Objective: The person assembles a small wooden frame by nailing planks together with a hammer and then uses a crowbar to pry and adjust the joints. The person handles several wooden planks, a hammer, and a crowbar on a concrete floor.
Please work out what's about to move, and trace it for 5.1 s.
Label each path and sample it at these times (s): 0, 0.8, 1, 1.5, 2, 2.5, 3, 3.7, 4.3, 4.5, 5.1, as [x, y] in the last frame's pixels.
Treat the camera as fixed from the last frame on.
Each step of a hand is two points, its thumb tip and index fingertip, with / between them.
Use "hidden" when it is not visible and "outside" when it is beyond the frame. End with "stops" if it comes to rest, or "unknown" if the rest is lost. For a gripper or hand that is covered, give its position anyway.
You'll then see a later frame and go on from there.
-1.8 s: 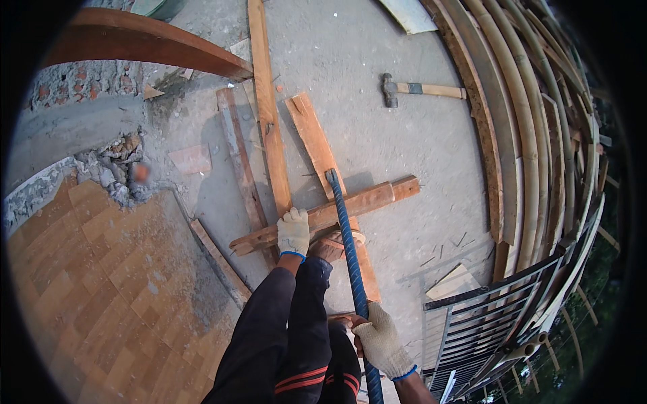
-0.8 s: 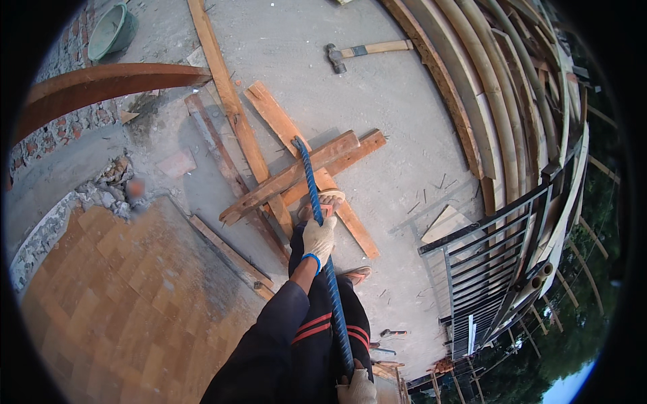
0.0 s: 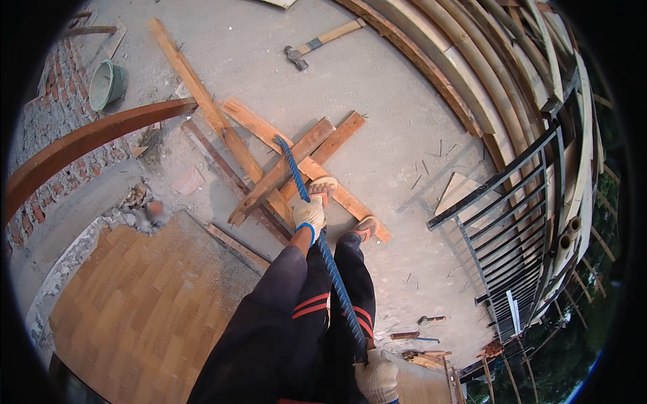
blue ribbed crowbar: [322, 245] [336, 234] [339, 228] [341, 221] [363, 252] [366, 274] [376, 290] [365, 306] [370, 301] [370, 297] [389, 301]
wide light orange plank: [306, 168] [306, 168] [306, 168] [306, 168] [306, 168] [306, 168] [306, 168] [312, 172] [345, 46] [311, 39] [336, 172]
left hand: [317, 196]/[316, 203] [324, 195]/[320, 200] [329, 193]/[323, 197] [362, 226]/[359, 229] [375, 186]/[375, 195] [409, 214]/[397, 214] [334, 247]/[326, 232] [322, 187]/[329, 180] [362, 93]/[321, 48] [350, 49]/[284, 21] [354, 168]/[330, 176]
right hand: [358, 362]/[368, 342] [394, 332]/[394, 317] [398, 314]/[399, 301] [368, 282]/[375, 278] [366, 316]/[370, 318] [359, 332]/[361, 332] [359, 343]/[361, 346] [351, 364]/[352, 363] [357, 358]/[359, 362] [359, 357]/[359, 359] [375, 355]/[374, 352]

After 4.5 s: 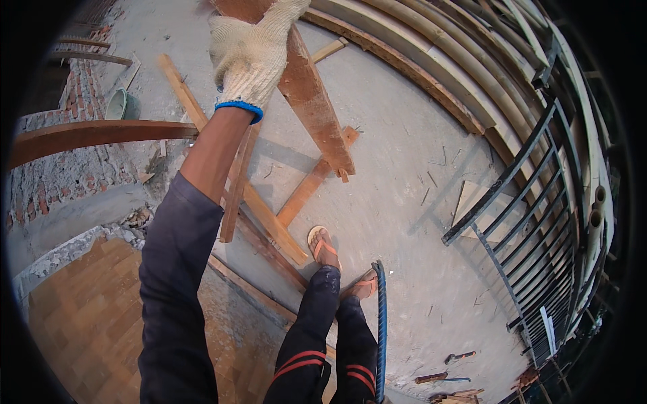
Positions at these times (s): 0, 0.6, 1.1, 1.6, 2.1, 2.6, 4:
blue ribbed crowbar: [382, 330] [406, 335] [391, 326] [414, 279] [406, 285] [423, 214] [327, 193]
wide light orange plank: [275, 35] [333, 191] [346, 203] stops
short dark brown timber: [241, 167] [241, 167] [241, 167] [230, 150] [236, 153] [277, 169] [289, 178]
left hand: [301, 28]/[249, 23] [350, 182]/[328, 197] [359, 227]/[347, 233] [265, 217]/[243, 201] [261, 217]/[247, 211] [280, 220]/[270, 202] [297, 204]/[290, 190]
right hand: [369, 401]/outside [390, 398]/[389, 395] [398, 391]/[398, 389] [391, 378]/[393, 377] [403, 377]/[405, 379] [422, 351]/[425, 354] [342, 250]/[357, 230]

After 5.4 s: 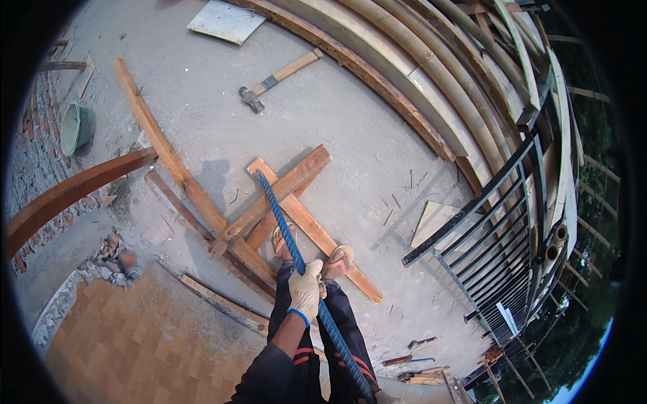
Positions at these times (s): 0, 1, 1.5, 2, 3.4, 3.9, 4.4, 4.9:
blue ribbed crowbar: [309, 281] [311, 289] [316, 268] [305, 265] [340, 318] [345, 322] [354, 291] [375, 285]
left hand: [319, 261]/[314, 272] [320, 262]/[317, 271] [330, 259]/[328, 264] [301, 240]/[303, 248] [331, 240]/[340, 247] [333, 249]/[339, 255] [315, 295]/[314, 297] [306, 315]/[308, 317]
right hand: [353, 401]/[364, 390] [360, 396]/[369, 383] [380, 356]/[383, 352] [356, 344]/[362, 340] [342, 360]/[344, 370] [349, 364]/[353, 373] [357, 305]/[353, 316] [373, 258]/[367, 274]

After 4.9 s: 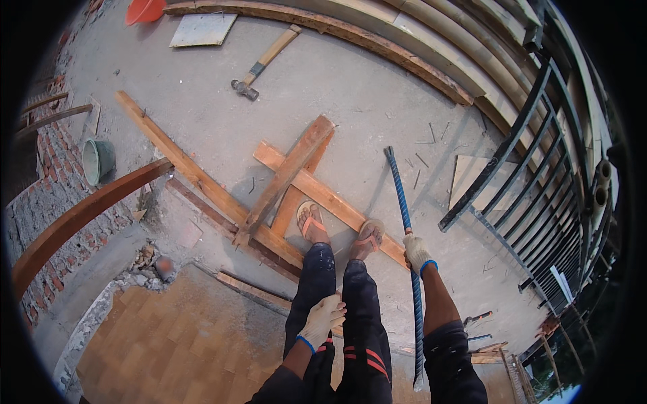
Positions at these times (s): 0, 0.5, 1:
blue ribbed crowbar: [412, 258] [406, 269] [426, 277]
left hand: [336, 297]/[341, 300] [333, 298]/[334, 294] [336, 252]/[319, 251]
right hand: [407, 227]/[403, 246] [397, 268]/[401, 274] [432, 337]/[436, 335]

